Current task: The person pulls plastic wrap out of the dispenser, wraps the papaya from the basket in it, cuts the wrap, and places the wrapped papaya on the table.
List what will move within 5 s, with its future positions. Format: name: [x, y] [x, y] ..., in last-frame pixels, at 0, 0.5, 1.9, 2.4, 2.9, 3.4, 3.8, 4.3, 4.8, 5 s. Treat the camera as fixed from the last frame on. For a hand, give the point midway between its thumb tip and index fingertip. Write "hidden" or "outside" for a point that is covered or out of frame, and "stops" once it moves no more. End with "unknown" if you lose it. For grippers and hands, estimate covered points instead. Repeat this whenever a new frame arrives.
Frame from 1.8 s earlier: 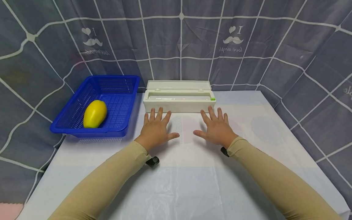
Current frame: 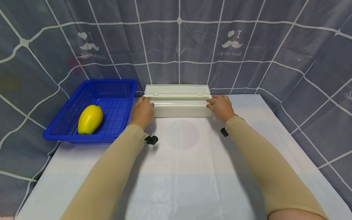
left hand: [149, 100] [149, 102] [154, 101] [152, 100] [152, 98] [153, 101] [152, 99] [150, 95] stops
right hand: [205, 103] [205, 104] [205, 101] [205, 100] [206, 100] [207, 101] [208, 101] [210, 98] [213, 95] [215, 94]

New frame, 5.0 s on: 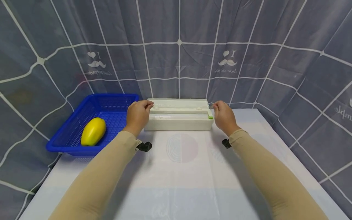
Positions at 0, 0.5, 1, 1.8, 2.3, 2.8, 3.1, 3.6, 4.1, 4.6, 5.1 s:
clear plastic wrap sheet: [181, 110] [181, 109] [181, 108] [181, 106] [181, 105] [182, 104] [183, 102] [183, 100] [183, 98] [184, 107] [184, 128]
left hand: [151, 104] [150, 104] [148, 103] [146, 101] [143, 99] [143, 94] [143, 91] [142, 87] [139, 85] [138, 103] [142, 135]
right hand: [213, 106] [215, 105] [217, 103] [220, 98] [223, 98] [228, 95] [230, 93] [234, 90] [238, 88] [241, 102] [235, 129]

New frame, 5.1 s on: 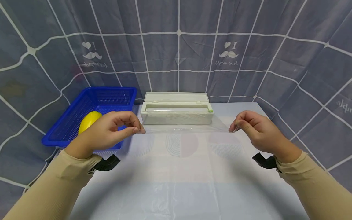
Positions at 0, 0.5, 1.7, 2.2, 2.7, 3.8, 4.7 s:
clear plastic wrap sheet: [181, 124] [181, 144] [179, 147] stops
left hand: [137, 131] [145, 162] [139, 175] [141, 177] [146, 169] stops
right hand: [235, 126] [220, 152] [212, 168] [205, 163] [205, 174] [208, 171] [208, 173]

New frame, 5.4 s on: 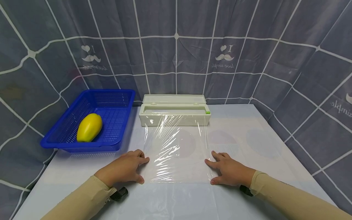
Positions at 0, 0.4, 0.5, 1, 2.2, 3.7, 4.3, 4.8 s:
yellow papaya: [90, 128] [90, 128] [90, 128] [90, 128] [90, 128] [95, 126] [96, 126] [93, 119]
left hand: [144, 172] [144, 171] [143, 171] [138, 159] [87, 122] [88, 126] [90, 125] [88, 117]

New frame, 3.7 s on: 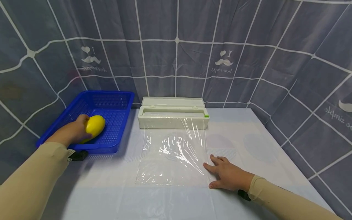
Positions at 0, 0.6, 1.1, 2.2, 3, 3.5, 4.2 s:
yellow papaya: [92, 128] [94, 128] [92, 120] [165, 136] [174, 146] [178, 151] [177, 151]
left hand: [86, 127] [88, 126] [86, 119] [160, 136] [169, 146] [172, 149] [171, 150]

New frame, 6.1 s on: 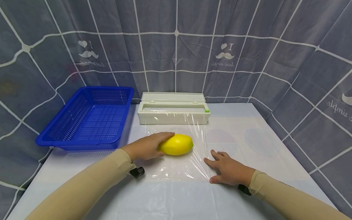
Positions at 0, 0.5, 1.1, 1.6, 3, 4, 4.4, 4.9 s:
left hand: [167, 145] [166, 144] [165, 146] [165, 146] [162, 146] [136, 182] stops

